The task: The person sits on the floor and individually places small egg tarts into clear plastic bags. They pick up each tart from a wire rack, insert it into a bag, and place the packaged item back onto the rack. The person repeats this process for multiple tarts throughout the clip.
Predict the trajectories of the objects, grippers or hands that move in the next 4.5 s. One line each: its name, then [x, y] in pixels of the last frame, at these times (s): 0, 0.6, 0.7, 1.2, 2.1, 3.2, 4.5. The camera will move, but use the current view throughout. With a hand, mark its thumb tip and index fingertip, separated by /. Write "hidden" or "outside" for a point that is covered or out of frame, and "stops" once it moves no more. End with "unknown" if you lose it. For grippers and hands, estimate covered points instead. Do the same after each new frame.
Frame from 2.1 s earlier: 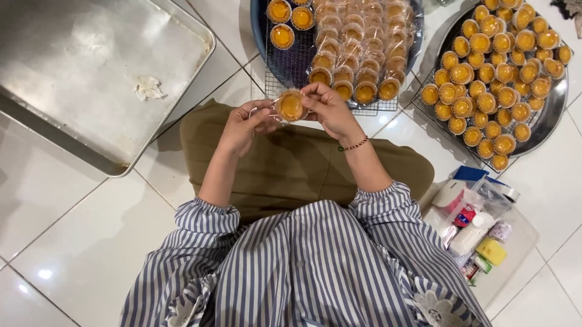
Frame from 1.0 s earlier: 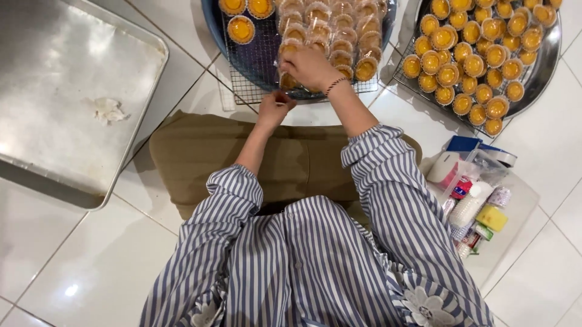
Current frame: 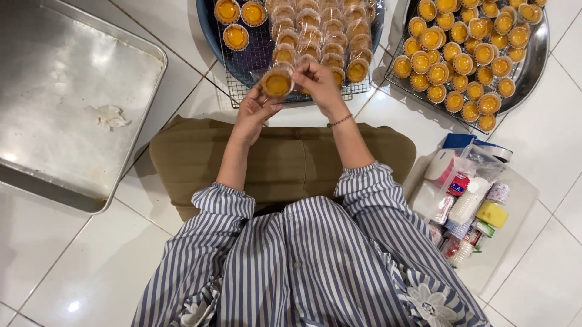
egg tart in clear bag: [277, 84] [290, 92] [288, 97] [289, 90] stops
left hand: [281, 107]/[271, 77] [263, 102]/[263, 99] [289, 116]/[289, 117] [285, 121]/[289, 116] [281, 117]/[285, 116] [277, 119]/[279, 115] [281, 196]/[300, 185]
right hand: [292, 75]/[295, 78] [286, 80]/[288, 83] [280, 86]/[285, 86] [416, 130]/[422, 123] [432, 207]/[446, 207] [428, 205]/[436, 191] [311, 195]/[275, 179]

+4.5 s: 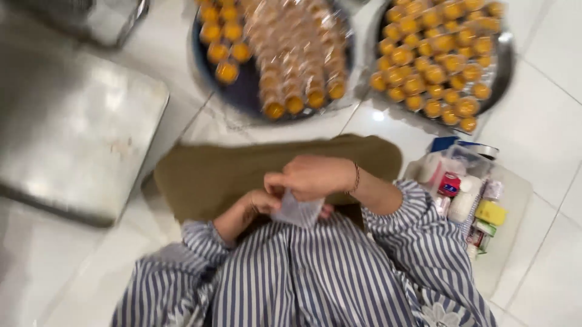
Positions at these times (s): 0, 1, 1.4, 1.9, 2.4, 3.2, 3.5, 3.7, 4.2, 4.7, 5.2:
stack of clear plastic bags: [298, 209] [217, 141] [205, 136] [188, 130] [217, 131] [189, 132] [177, 138] [171, 138] [175, 134] [175, 136] [198, 142]
small egg tart: [227, 72] [227, 72] [227, 72] [227, 72] [227, 72] [227, 72] [228, 76] [231, 79] [218, 110] [221, 115] [208, 126]
clear plastic bag: hidden [219, 89] [223, 120] [222, 75] [228, 127] [212, 116] [201, 125] [197, 125] [209, 119] [216, 118] [212, 126]
left hand: [278, 209]/[295, 198] [235, 142]/[234, 128] [210, 121]/[217, 121] [169, 115]/[197, 96] [213, 117]/[227, 121] [200, 117]/[202, 123] [184, 121]/[193, 130] [180, 120]/[188, 128] [189, 120]/[193, 126] [191, 122]/[192, 123] [213, 125]/[212, 124]
right hand: [293, 196]/[259, 182] [218, 64]/[222, 64] [214, 114]/[217, 115] [214, 77]/[224, 94] [208, 111]/[215, 116] [216, 97]/[217, 106] [219, 91]/[238, 68] [226, 89]/[236, 65] [226, 113]/[211, 93] [232, 108]/[224, 96] [216, 109]/[214, 108]

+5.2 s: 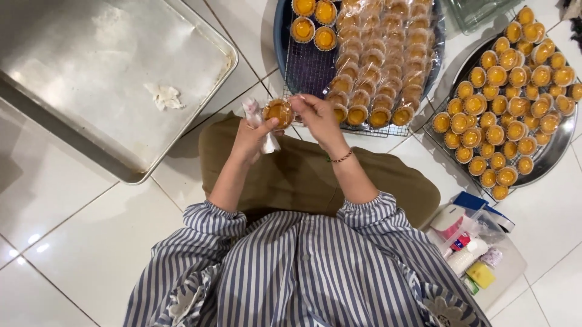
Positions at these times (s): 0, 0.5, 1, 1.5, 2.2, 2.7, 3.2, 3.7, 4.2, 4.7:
stack of clear plastic bags: [260, 125] [266, 125] [275, 133] [279, 140] [263, 105] [264, 106] [242, 118] stops
small egg tart: [277, 114] [317, 105] hidden hidden [312, 108] stops
small egg tart: [325, 38] [325, 38] [325, 38] [325, 38] [325, 38] [325, 38] [322, 43] [316, 49] [301, 105] [294, 108]
clear plastic bag: [278, 112] [316, 103] hidden hidden [312, 105] stops
clear plastic bag: hidden hidden hidden [278, 121] [286, 111] [290, 104] [269, 106] [274, 103] [286, 106] [286, 109]
left hand: [284, 116]/[279, 111] [277, 119]/[282, 118] [275, 120]/[296, 126] [283, 137]/[299, 137] [275, 95]/[275, 98] [289, 100]/[284, 97] [257, 109]/[258, 109] [261, 104]/[261, 105] [272, 110]/[266, 102] [273, 114]/[266, 108]
right hand: [293, 100]/[290, 97] [313, 85]/[315, 92] [277, 116]/[270, 91] [278, 112]/[272, 110] [270, 128]/[276, 129] [304, 76]/[298, 90] [326, 55]/[323, 29] [308, 66]/[310, 35] [314, 102]/[299, 84] [306, 101]/[303, 89]

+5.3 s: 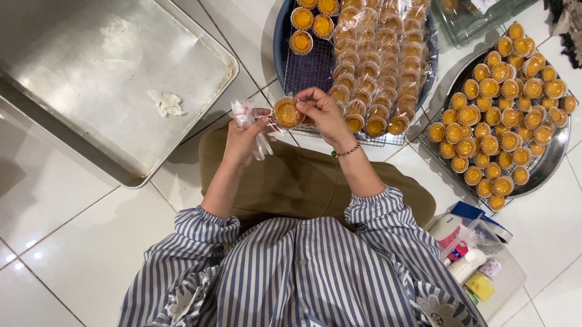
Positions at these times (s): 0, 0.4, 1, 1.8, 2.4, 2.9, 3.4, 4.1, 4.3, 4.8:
stack of clear plastic bags: [250, 127] [252, 128] [256, 128] [299, 105] [287, 107] [295, 145] [283, 153] [279, 135] [266, 133] [264, 127]
small egg tart: [287, 113] [282, 108] [280, 116] [318, 81] [319, 97] stops
clear plastic bag: [285, 113] [282, 107] [281, 113] [319, 80] [319, 94] stops
clear plastic bag: hidden hidden hidden hidden hidden hidden [287, 129] [295, 127] [294, 113] [290, 117]
left hand: [269, 117]/[268, 112] [265, 107]/[267, 105] [265, 107]/[270, 103] [301, 116]/[303, 111] [300, 100]/[297, 97] [304, 145]/[310, 137] [288, 148]/[304, 149] [295, 147]/[288, 131] [289, 137]/[282, 130] [281, 121]/[274, 120]
right hand: [299, 103]/[298, 96] [282, 101]/[288, 92] [293, 84]/[288, 97] [316, 70]/[319, 74] [316, 72]/[318, 61] [288, 116]/[286, 106] [296, 128]/[302, 122] [295, 119]/[294, 106] [304, 112]/[302, 101] [266, 142]/[272, 141]

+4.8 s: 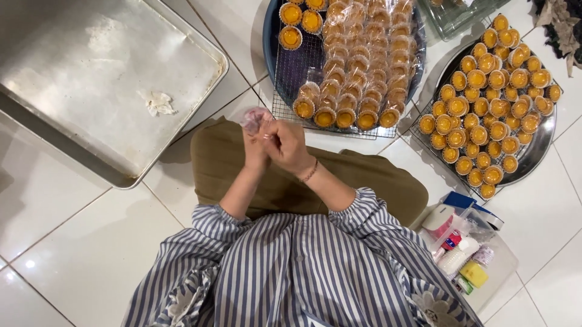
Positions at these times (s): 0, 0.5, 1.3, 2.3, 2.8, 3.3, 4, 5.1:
stack of clear plastic bags: [255, 122] [246, 120] [232, 107] [222, 100] [234, 111] [247, 105] [304, 80] [273, 85]
small egg tart: [290, 38] [290, 38] [290, 38] [289, 84] [273, 96] [292, 57] [312, 57] [311, 80]
clear plastic bag: [280, 111] [276, 115] [261, 94] [260, 87] [268, 97] [293, 55] [312, 56] [312, 77]
left hand: [271, 115]/[265, 115] [267, 111]/[265, 116] [247, 97]/[249, 103] [240, 86]/[239, 91] [251, 94]/[253, 92] [248, 93]/[257, 86] [305, 89]/[303, 82] [259, 67]/[280, 64]
right hand: [257, 136]/[263, 136] [291, 89]/[288, 89] [280, 57]/[278, 73] [305, 81]/[297, 67] [286, 85]/[283, 80] [308, 41]/[306, 49] [310, 45]/[313, 51] [356, 4]/outside

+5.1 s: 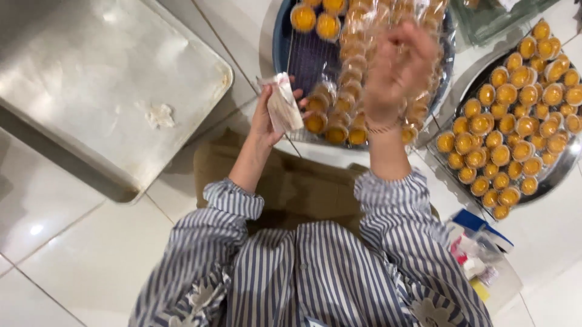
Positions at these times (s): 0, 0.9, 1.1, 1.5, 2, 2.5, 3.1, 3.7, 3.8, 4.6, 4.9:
stack of clear plastic bags: [283, 104] [236, 150] [258, 138] [261, 127] [234, 116] [221, 114] [228, 132] [250, 137] [257, 132] [276, 173] [277, 179]
small egg tart: [303, 18] [303, 18] [303, 18] [303, 18] [303, 18] [300, 18] [286, 113] [276, 121] [292, 113] [322, 100] [322, 100]
clear plastic bag: hidden [293, 122] [279, 132] [287, 128] [263, 94] [252, 90] [269, 115] [276, 119] [294, 108] [323, 97] [323, 97]
left hand: [268, 85]/[292, 79] [248, 134]/[252, 128] [267, 121]/[270, 119] [282, 126]/[274, 119] [252, 106]/[254, 115] [237, 102]/[235, 102] [249, 123]/[248, 121] [268, 122]/[264, 109] [269, 117]/[270, 103] [281, 160]/[296, 162] [284, 172]/[295, 172]
right hand: [387, 41]/[405, 28] [305, 103]/[308, 92] [282, 124]/[282, 122] [299, 105]/[296, 123] [288, 40]/[304, 31] [285, 28]/[302, 3] [300, 106]/[292, 84] [286, 105]/[284, 105] [304, 94]/[304, 104] [278, 161]/[273, 142] [276, 158]/[277, 154]

